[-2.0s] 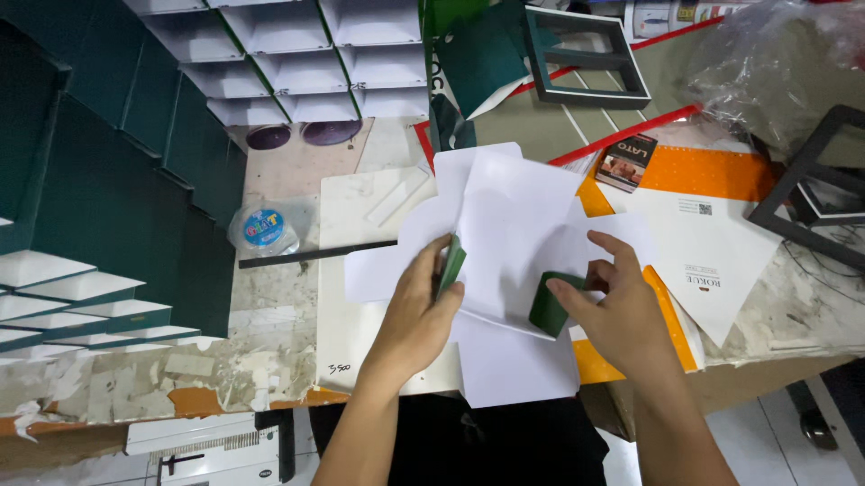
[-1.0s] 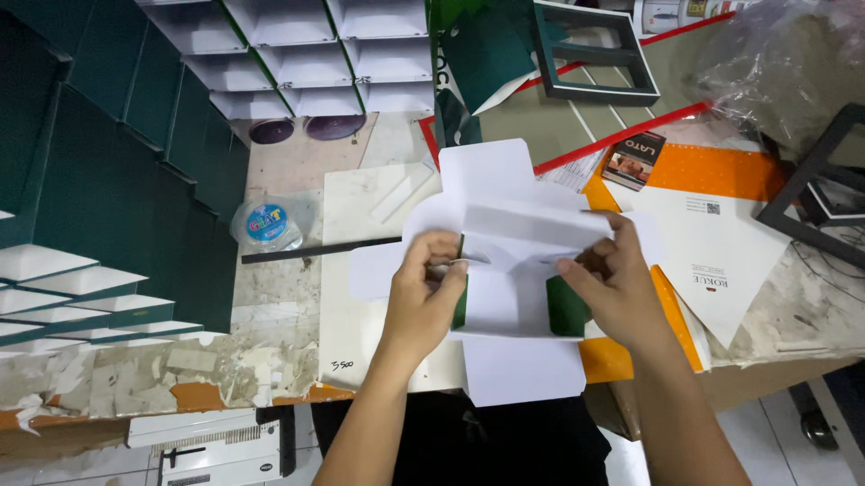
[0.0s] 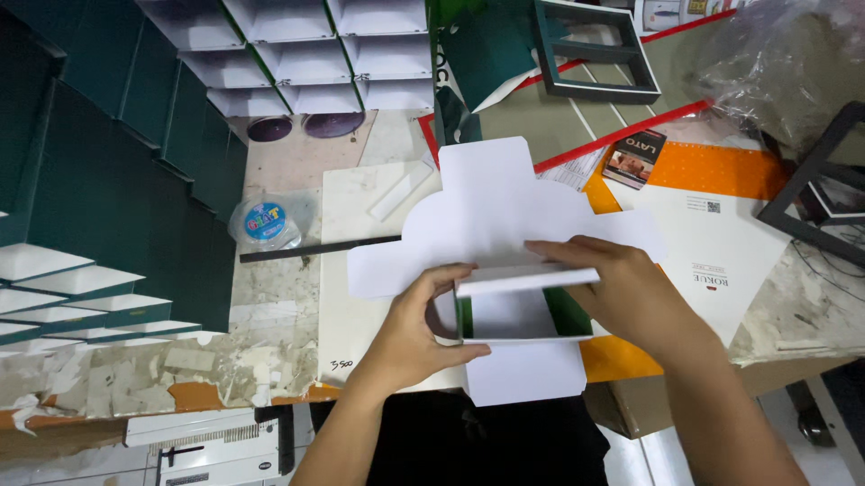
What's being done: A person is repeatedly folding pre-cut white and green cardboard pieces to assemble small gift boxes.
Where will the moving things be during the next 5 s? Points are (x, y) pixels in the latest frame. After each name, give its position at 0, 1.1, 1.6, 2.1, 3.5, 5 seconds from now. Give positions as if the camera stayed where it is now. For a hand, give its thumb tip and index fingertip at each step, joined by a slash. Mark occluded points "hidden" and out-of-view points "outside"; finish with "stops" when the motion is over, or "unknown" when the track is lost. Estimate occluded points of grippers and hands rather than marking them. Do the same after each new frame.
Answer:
white and green cardboard box: (520, 304) (518, 309) (518, 313) (517, 318) (523, 283) (505, 293)
left hand: (486, 352)/(469, 269) (471, 306)/(489, 254) (466, 298)/(485, 288) (464, 293)/(479, 300) (479, 266)/(483, 241) (456, 268)/(461, 261)
right hand: (584, 284)/(532, 246) (548, 316)/(526, 271) (562, 290)/(557, 282) (572, 293)/(561, 296) (555, 261)/(534, 227) (535, 269)/(521, 216)

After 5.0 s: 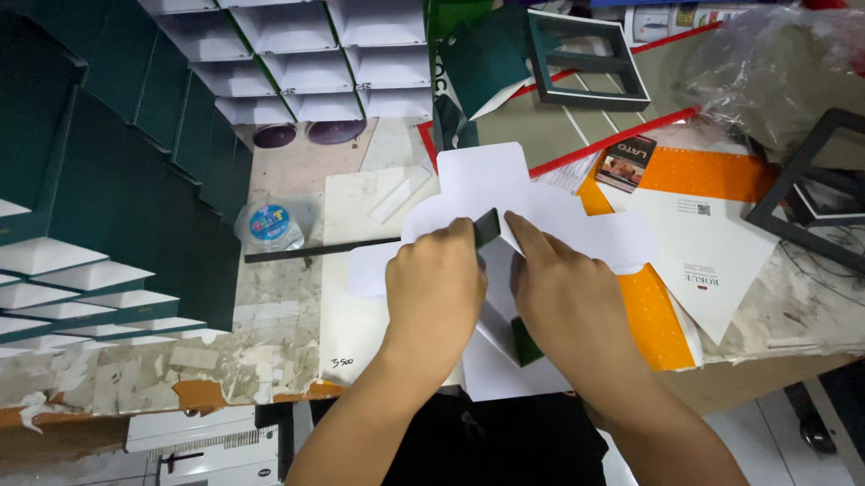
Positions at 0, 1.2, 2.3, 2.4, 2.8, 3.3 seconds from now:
left hand: (453, 267)/(458, 259) (457, 260)/(477, 240) (454, 250)/(474, 208) (450, 254)/(464, 202) (441, 271)/(452, 246) (457, 264)/(447, 261)
right hand: (529, 266)/(515, 216) (517, 268)/(514, 228) (536, 281)/(513, 237) (549, 280)/(524, 241) (553, 286)/(528, 252) (530, 366)/(527, 278)

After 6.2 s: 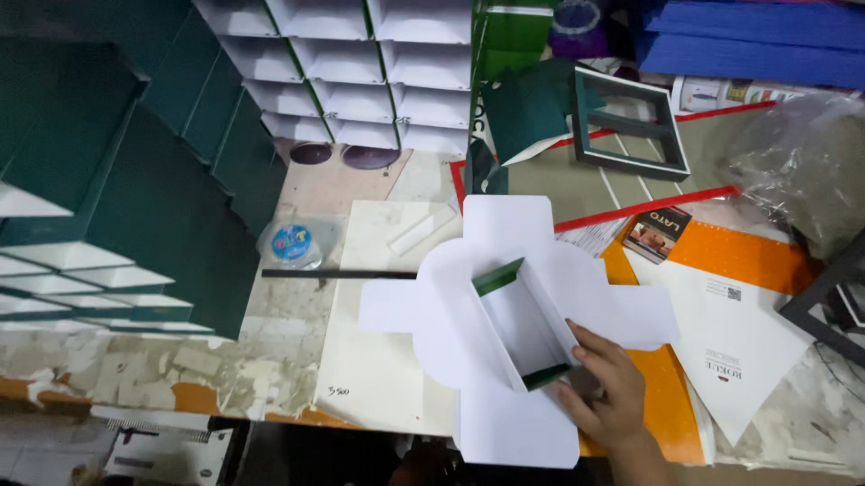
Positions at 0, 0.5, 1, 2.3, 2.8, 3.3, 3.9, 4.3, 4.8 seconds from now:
white and green cardboard box: (523, 324) (524, 302) (629, 247) hidden hidden hidden hidden hidden hidden
white and green die-cut cardboard blank: (511, 313) (511, 313) (511, 313) (511, 313) (493, 302) (495, 298) (495, 295) (495, 294) (496, 277)
right hand: (556, 382)/(575, 351) (539, 363)/(560, 341) (639, 299)/(660, 287) (488, 475)/(467, 390) (507, 432)/(483, 383) (516, 392)/(506, 368) (497, 385)/(506, 341) (514, 362)/(519, 332) (525, 303)/(525, 256)

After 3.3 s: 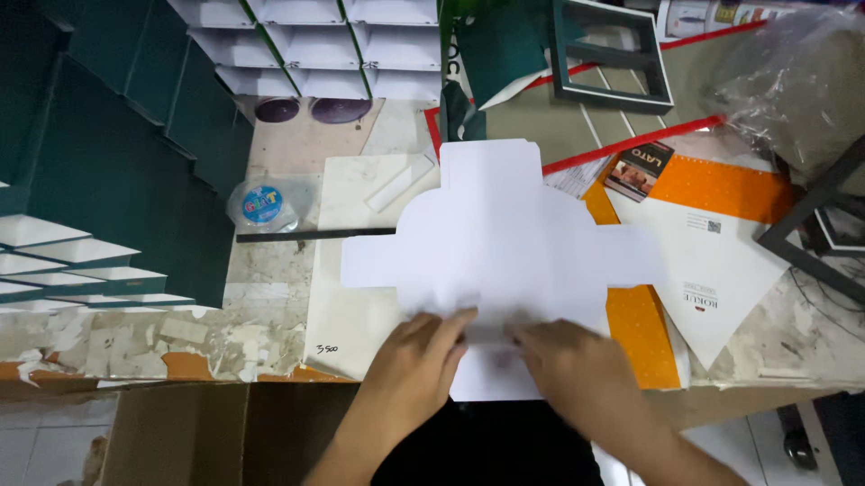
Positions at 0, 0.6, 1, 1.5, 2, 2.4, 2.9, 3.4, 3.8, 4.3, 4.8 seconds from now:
white and green die-cut cardboard blank: (497, 259) (494, 254) (494, 254) (494, 235) (492, 231) (494, 229) (492, 256) (503, 250) (497, 251) stops
left hand: (456, 352)/(473, 312) (484, 347)/(485, 305) (476, 299)/(482, 302) (470, 264)/(480, 220) (481, 259)/(482, 224) (487, 258)/(491, 224) (428, 358)/(448, 338) (491, 356)/(501, 355) (471, 378)/(498, 338) (493, 347)/(481, 350) (500, 346)/(500, 307)
right hand: (523, 352)/(512, 329) (504, 347)/(510, 302) (519, 322)/(522, 292) (526, 261)/(524, 212) (492, 293)/(524, 228) (494, 275)/(512, 222) (590, 244)/(581, 252) (547, 320)/(561, 258) (575, 321)/(545, 311) (542, 351)/(527, 348) (516, 352)/(514, 305)

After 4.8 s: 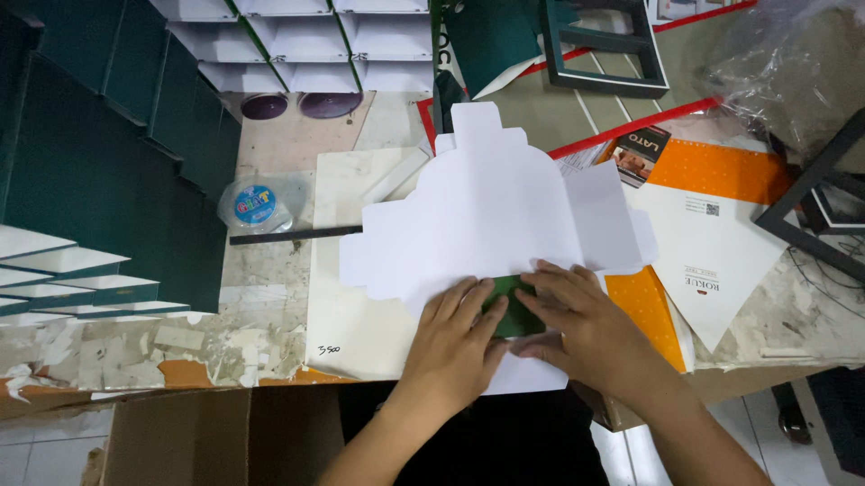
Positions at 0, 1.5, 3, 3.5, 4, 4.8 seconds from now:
white and green die-cut cardboard blank: (493, 240) (492, 220) (497, 219) (491, 226) (499, 250) (493, 243)
left hand: (505, 338)/(503, 299) (480, 267)/(479, 227) (434, 276)/(425, 231) (461, 331)/(468, 327) (522, 379)/(510, 327) (474, 329)/(492, 293)
right hand: (520, 343)/(517, 296) (522, 262)/(514, 225) (531, 270)/(512, 239) (610, 232)/(578, 227) (578, 281)/(586, 212) (583, 321)/(545, 303)

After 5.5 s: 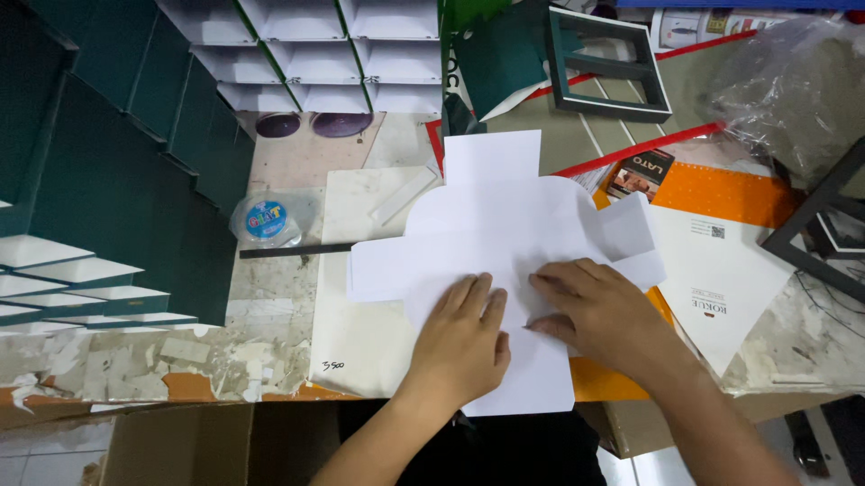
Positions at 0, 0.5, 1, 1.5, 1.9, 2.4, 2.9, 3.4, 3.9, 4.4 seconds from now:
white and green die-cut cardboard blank: (497, 257) (497, 241) (497, 228) (497, 228) (499, 225) (499, 230) (506, 262) (498, 254) (494, 259) (515, 249)
left hand: (502, 336)/(498, 292) (488, 292)/(499, 263) (477, 261)/(482, 224) (488, 262)/(490, 227) (491, 261)/(495, 230) (330, 283)/(339, 249) (480, 363)/(497, 364) (514, 431)/(530, 364) (497, 361)/(509, 370) (493, 356)/(507, 328)
right hand: (532, 326)/(535, 278) (548, 284)/(546, 276) (531, 255)/(534, 212) (488, 281)/(509, 224) (504, 277)/(534, 224) (545, 262)/(540, 244) (587, 228)/(571, 230) (539, 349)/(512, 322) (597, 288)/(658, 242) (564, 375)/(540, 353)

